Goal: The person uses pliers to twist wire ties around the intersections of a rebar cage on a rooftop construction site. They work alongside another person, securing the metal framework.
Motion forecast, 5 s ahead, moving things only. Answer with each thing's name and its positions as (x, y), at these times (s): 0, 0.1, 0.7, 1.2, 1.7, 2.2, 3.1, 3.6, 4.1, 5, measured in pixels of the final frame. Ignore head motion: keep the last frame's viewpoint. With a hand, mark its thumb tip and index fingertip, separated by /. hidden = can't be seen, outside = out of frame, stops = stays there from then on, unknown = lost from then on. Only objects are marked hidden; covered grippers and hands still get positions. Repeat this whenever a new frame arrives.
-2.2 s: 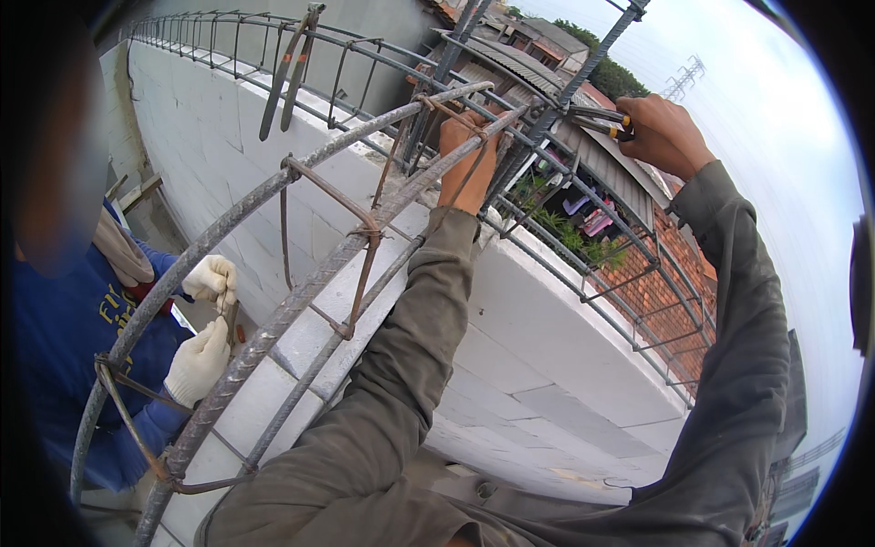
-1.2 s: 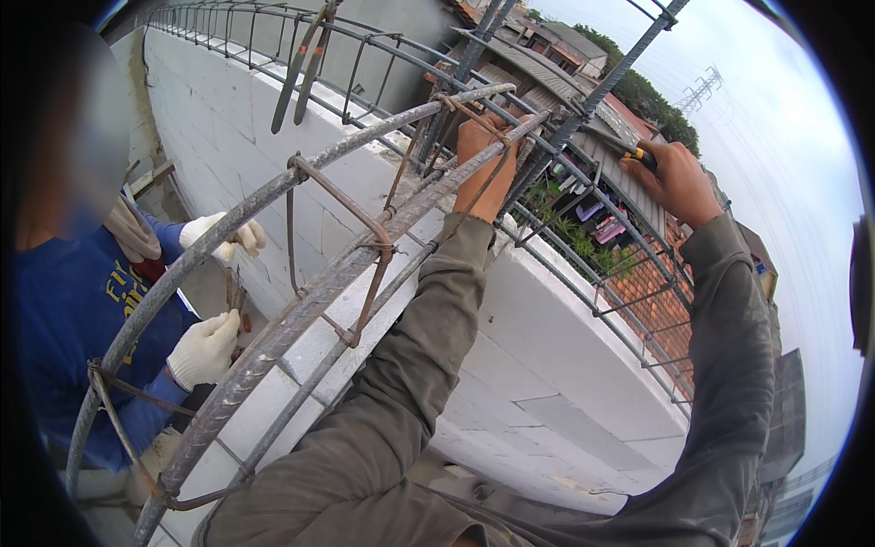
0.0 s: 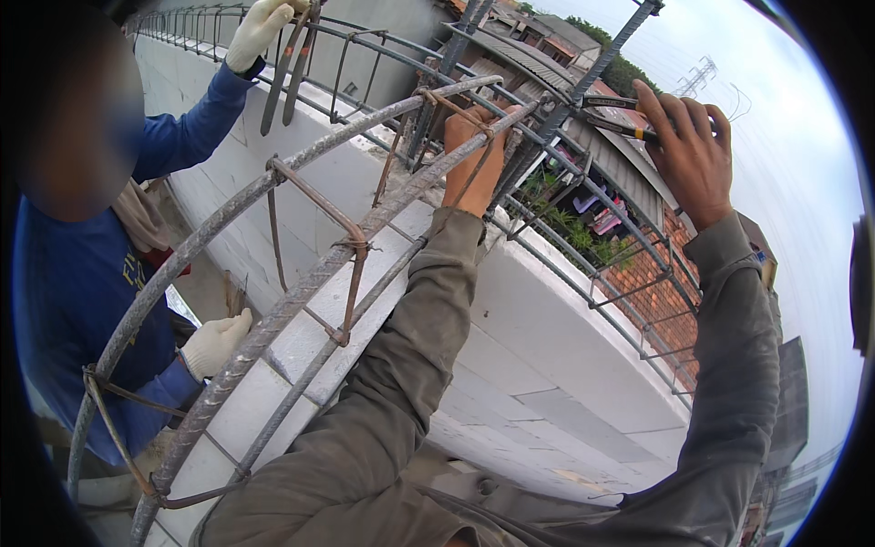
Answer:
pliers with black and yellow handles: (611, 116) (610, 115) (611, 120) (609, 114) (608, 115) (618, 121) (609, 120) (610, 116) (609, 118) (644, 488)
thin tie wire: (736, 101) (721, 103) hidden hidden hidden hidden (779, 176) (730, 128) (720, 275) (639, 453)
left hand: (513, 108)/(518, 112) (513, 109)/(518, 113) (513, 107)/(520, 116) (519, 110)/(520, 113) (514, 110)/(516, 110) (509, 108)/(510, 121) (600, 256)/(582, 203) (600, 250)/(578, 196) (592, 250)/(577, 201) (577, 237)/(565, 194)
right hand: (651, 132)/(641, 85) (645, 133)/(642, 90) (628, 144)/(641, 121) (650, 122)/(634, 87) (634, 135)/(631, 87) (621, 140)/(639, 150) (629, 137)/(624, 100) (629, 134)/(623, 93) (622, 146)/(631, 99) (658, 488)/(641, 476)

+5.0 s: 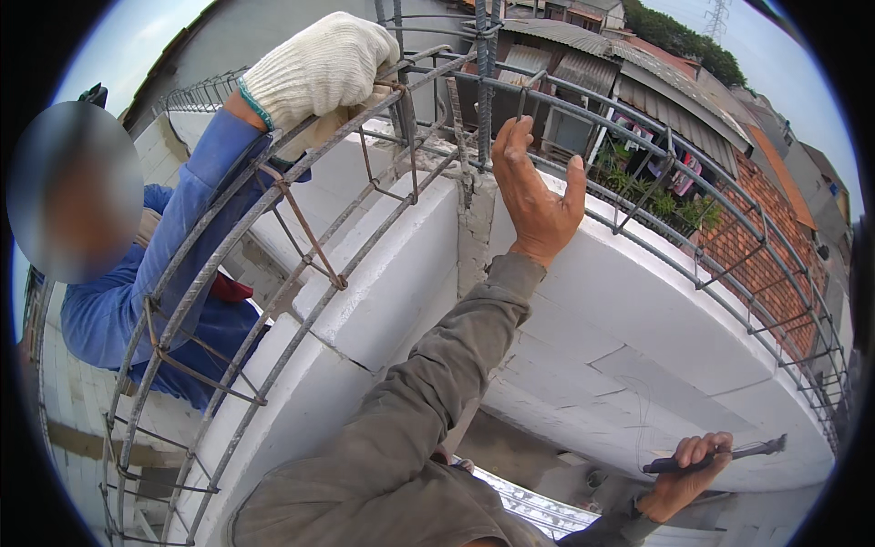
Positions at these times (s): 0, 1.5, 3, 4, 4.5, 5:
pliers with black and yellow handles: (718, 455) (625, 492) outside outside (753, 486) (803, 373)
thin tie wire: (711, 410) hidden (567, 525) (551, 454) hidden hidden
right hand: (733, 454)/(716, 441) (619, 490)/(612, 477) (563, 546)/(545, 521) outside (749, 440)/(736, 438) (788, 357)/(792, 351)

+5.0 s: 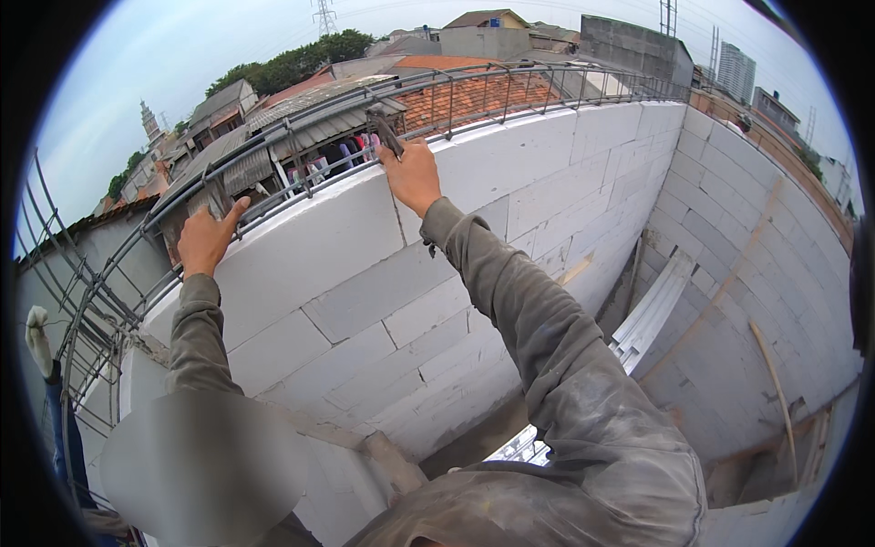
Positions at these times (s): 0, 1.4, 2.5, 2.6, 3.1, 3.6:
pliers with black and yellow handles: (388, 137) (412, 45) (358, 147) stops
thin tie wire: hidden hidden (318, 442) (322, 433) (292, 404) (249, 405)
left hand: (247, 201)/(214, 228) (231, 231)/(222, 241) (279, 421)/(287, 416) (282, 414)/(290, 409) (265, 392)/(275, 383) (229, 410)/(233, 401)
right hand: (379, 152)/(389, 144) outside (414, 216)/(419, 202) (407, 247)/(410, 233) (308, 429)/(308, 418) (270, 404)/(274, 408)

